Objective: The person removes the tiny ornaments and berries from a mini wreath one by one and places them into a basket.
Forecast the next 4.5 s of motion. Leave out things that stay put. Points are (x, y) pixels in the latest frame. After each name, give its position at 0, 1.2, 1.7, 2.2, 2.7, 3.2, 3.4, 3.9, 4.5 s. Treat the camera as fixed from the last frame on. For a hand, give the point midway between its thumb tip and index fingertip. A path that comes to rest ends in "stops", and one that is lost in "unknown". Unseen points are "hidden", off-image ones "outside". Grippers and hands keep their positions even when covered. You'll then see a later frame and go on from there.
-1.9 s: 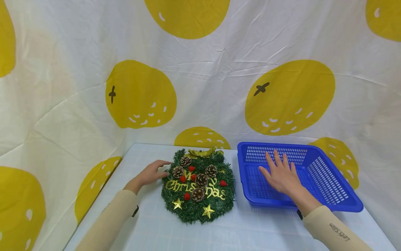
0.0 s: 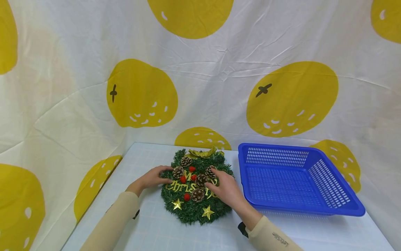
small pine cone: (202, 181) (202, 180) (202, 179) (203, 178) (206, 167) (221, 154) (231, 150) (244, 147) (249, 149)
right hand: (207, 177) (201, 180) (199, 179) (199, 178) (202, 167) (217, 153) (225, 149) (239, 145) (244, 150)

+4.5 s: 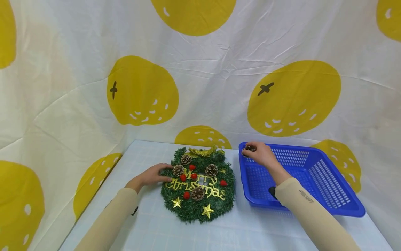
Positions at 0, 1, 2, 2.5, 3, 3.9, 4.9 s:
small pine cone: (250, 149) (264, 167) stops
right hand: (245, 149) (249, 159) (241, 150) (223, 164) (207, 181) (195, 193) (193, 195)

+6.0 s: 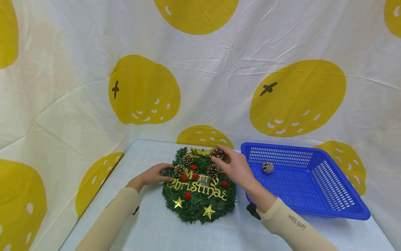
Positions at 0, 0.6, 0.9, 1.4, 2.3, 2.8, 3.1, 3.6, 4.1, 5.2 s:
small pine cone: (217, 153) (239, 142) (245, 143) (250, 149) (253, 156) (253, 157) (252, 166) stops
right hand: (213, 153) (235, 141) (243, 142) (246, 151) (250, 157) (249, 160) (250, 158) (250, 150) (242, 151) (226, 153)

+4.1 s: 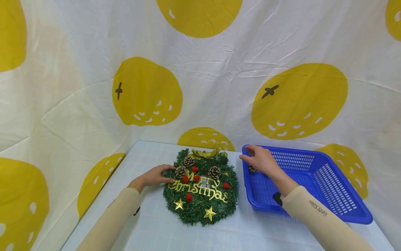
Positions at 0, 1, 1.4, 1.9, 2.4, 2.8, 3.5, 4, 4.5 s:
right hand: (243, 153) (227, 155) (218, 155) (210, 158) (206, 165) (209, 169) (211, 171) (211, 172) (210, 166)

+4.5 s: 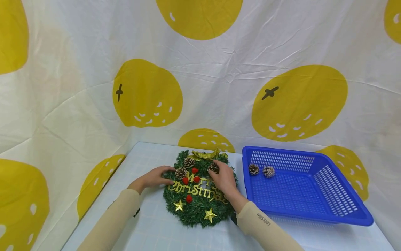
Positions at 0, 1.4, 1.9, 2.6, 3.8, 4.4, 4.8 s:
small pine cone: (214, 167) (224, 147) (241, 142) (261, 147) (264, 160) (261, 163) (261, 163)
right hand: (210, 167) (219, 145) (237, 139) (258, 145) (264, 159) (262, 153) (253, 151)

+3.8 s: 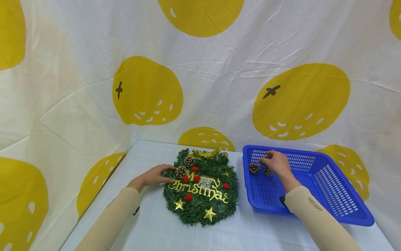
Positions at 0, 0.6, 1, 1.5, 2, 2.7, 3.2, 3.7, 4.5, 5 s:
right hand: (265, 158) (263, 152) (253, 150) (240, 153) (221, 165) (202, 173) (198, 176) (195, 177) stops

